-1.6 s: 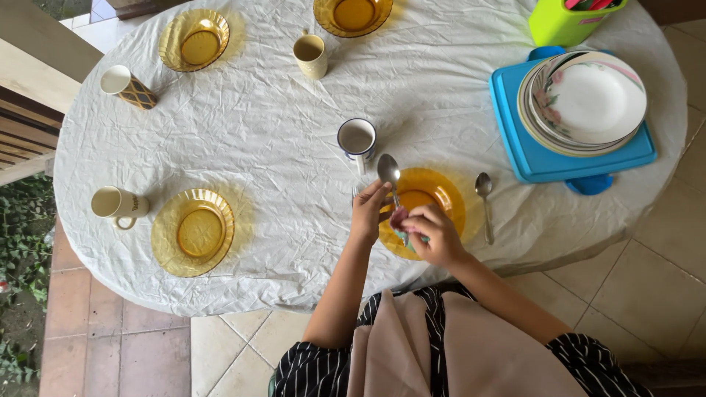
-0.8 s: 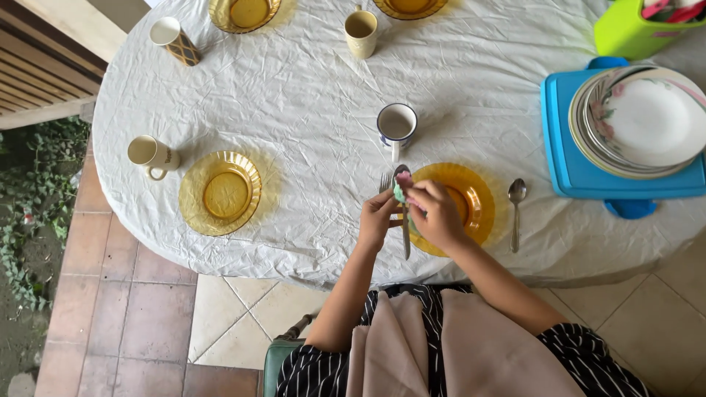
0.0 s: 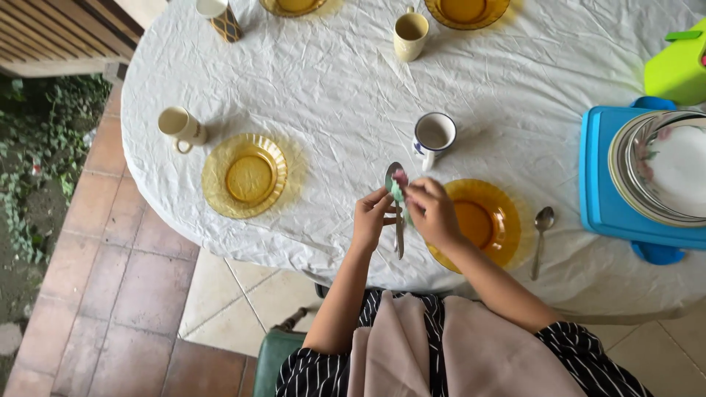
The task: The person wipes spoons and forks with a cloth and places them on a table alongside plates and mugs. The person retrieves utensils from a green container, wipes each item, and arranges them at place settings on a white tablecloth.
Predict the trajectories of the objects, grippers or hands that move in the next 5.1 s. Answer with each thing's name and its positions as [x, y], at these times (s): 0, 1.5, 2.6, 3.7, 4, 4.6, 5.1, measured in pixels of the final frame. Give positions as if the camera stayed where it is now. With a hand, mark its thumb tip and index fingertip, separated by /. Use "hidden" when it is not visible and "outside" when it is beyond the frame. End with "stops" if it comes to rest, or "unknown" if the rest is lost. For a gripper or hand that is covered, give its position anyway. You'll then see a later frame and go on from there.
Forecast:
metal spoon: [397, 210] [337, 188] [317, 201] [314, 191] stops
green and pink cloth: [400, 193] [364, 193] [384, 217] stops
left hand: [396, 194]/[396, 184] [336, 173]/[341, 168] [318, 202]/[320, 200] [311, 200]/[312, 193] [308, 193]/[311, 185] stops
right hand: [410, 198]/[403, 190] [366, 187]/[359, 175] [326, 178]/[328, 176] [323, 173]/[326, 169] [323, 181]/[325, 177] [315, 193]/[319, 192] [321, 192]/[323, 188]

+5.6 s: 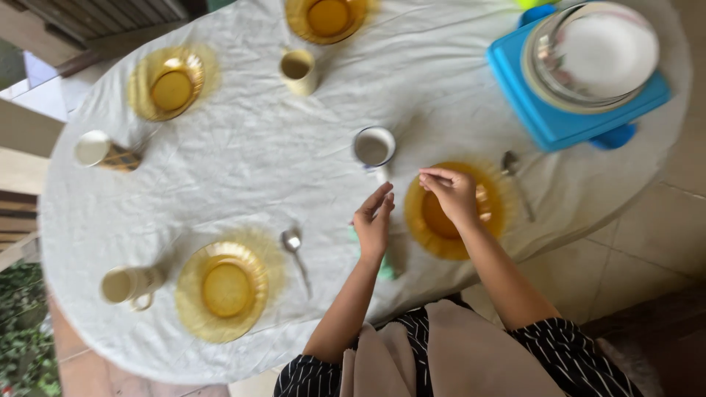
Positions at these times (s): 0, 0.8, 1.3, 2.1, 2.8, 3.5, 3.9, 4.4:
green and pink cloth: [385, 262] [385, 262] [385, 262] [385, 262] [385, 262] [371, 253] [332, 253] [340, 275]
metal fork: hidden hidden outside outside [460, 180] [352, 267] [343, 287] [340, 283]
left hand: [391, 195]/[388, 185] outside outside outside [456, 177]/[453, 171] [352, 259]/[349, 249] [338, 271]/[341, 260] [336, 272]/[336, 257]
right hand: [421, 177]/[422, 171] outside outside outside [455, 165]/[451, 158] [370, 245]/[360, 234] [343, 254]/[329, 251] [338, 273]/[330, 267]

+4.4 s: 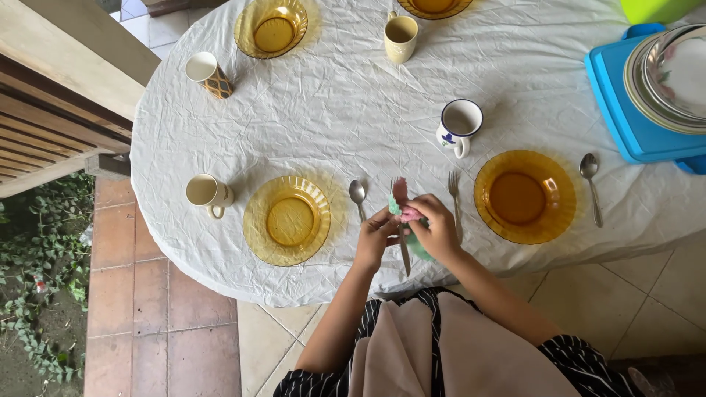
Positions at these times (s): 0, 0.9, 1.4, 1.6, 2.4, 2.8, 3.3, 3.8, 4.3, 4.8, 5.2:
green and pink cloth: [409, 217] [418, 205] [418, 207] [413, 226] [421, 199] [422, 190] [423, 205] [416, 216] [371, 218] [316, 223] [302, 223]
metal fork: [400, 229] [411, 229] [412, 225] [400, 206] [412, 229] [419, 225] [419, 228] [405, 228] [365, 228] [309, 235] [298, 239]
left hand: [401, 218]/[401, 206] [409, 211]/[414, 202] [409, 203]/[407, 188] [395, 195]/[394, 182] [414, 218]/[410, 207] [423, 217]/[418, 205] [418, 215]/[416, 205] [407, 218]/[397, 204] [364, 218]/[360, 206] [309, 226]/[308, 207] [297, 230]/[297, 210]
right hand: [408, 214]/[404, 206] [421, 208]/[415, 197] [419, 209]/[415, 200] [413, 235]/[410, 229] [428, 196]/[417, 191] [429, 188]/[418, 182] [428, 206]/[418, 199] [417, 218]/[408, 211] [368, 219]/[357, 211] [313, 224]/[298, 211] [300, 226]/[285, 215]

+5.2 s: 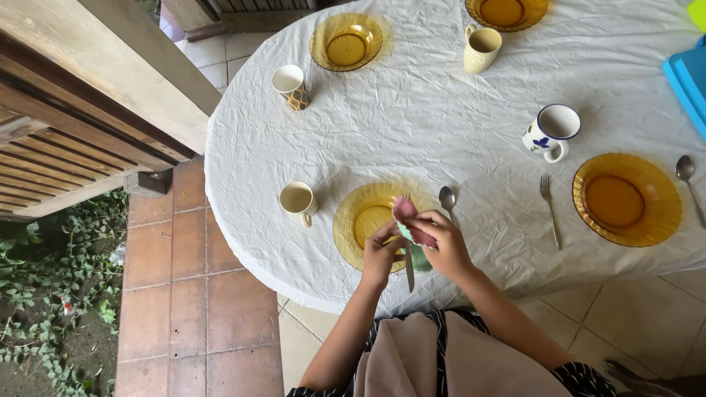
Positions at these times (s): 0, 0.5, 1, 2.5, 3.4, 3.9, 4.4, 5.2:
green and pink cloth: [413, 229] [414, 222] [412, 217] [404, 233] [408, 209] [409, 213] [410, 228] [411, 218]
right hand: [417, 231]/[405, 220] [418, 224]/[405, 212] [426, 223]/[408, 209] [417, 235]/[399, 224] [422, 217]/[408, 207] [424, 222]/[411, 213] [416, 233]/[398, 220] [422, 226]/[406, 214]

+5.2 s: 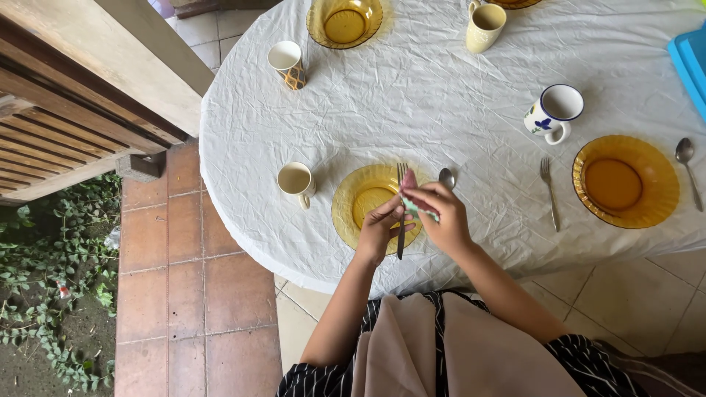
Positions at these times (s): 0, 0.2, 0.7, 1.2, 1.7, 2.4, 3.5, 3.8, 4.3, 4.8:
green and pink cloth: [413, 196] [412, 220] [420, 208] [414, 207] [409, 212] [422, 202] [416, 208] [406, 230] [401, 235] [403, 238]
metal fork: [402, 213] [398, 209] [405, 214] [402, 217] [399, 216] [409, 223] [409, 227] [392, 205] [385, 200] [386, 205]
left hand: [403, 207]/[404, 192] [396, 207]/[396, 193] [410, 210]/[408, 192] [404, 213]/[401, 193] [398, 213]/[395, 191] [412, 218]/[407, 199] [408, 220]/[405, 199] [394, 201]/[386, 184] [386, 195]/[376, 180] [387, 201]/[379, 184]
right hand: [424, 204]/[408, 192] [415, 220]/[401, 213] [420, 204]/[411, 198] [416, 207]/[407, 199] [412, 211]/[401, 200] [426, 188]/[416, 178] [418, 205]/[407, 198] [406, 231]/[399, 228] [404, 241]/[397, 242] [405, 241]/[400, 246]

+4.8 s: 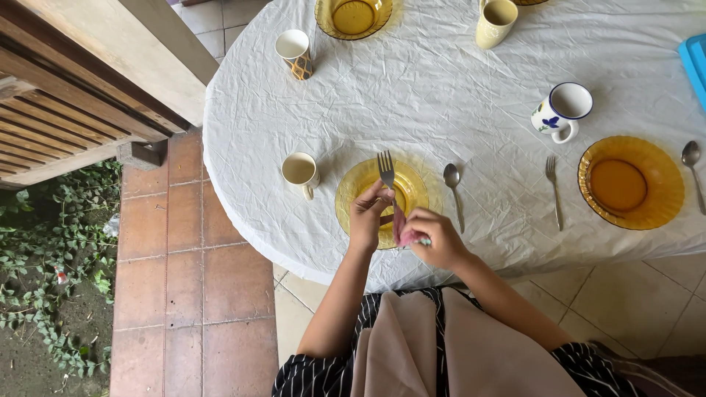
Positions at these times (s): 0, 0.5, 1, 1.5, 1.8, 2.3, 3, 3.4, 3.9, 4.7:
green and pink cloth: [407, 230] [421, 189] [419, 186] [423, 189] [418, 216] [470, 221] [495, 217] [501, 212] stops
metal fork: [390, 197] [415, 226] [415, 225] [416, 224] [418, 224] [457, 216] [482, 202] [492, 193] [439, 201] [313, 228]
left hand: [392, 193]/[384, 177] [416, 217]/[411, 200] [415, 217]/[410, 199] [417, 217]/[412, 200] [420, 217]/[414, 199] [460, 208]/[456, 192] [485, 195]/[480, 189] [494, 188]/[489, 186] [441, 197]/[436, 195] [314, 224]/[314, 223]
right hand: [409, 233]/[403, 239] [421, 192]/[415, 189] [425, 191]/[419, 188] [428, 195]/[420, 190] [426, 206]/[420, 200] [476, 203]/[469, 195] [497, 189]/[500, 175] [502, 168]/[502, 163] [441, 175]/[440, 171] [311, 206]/[313, 202]

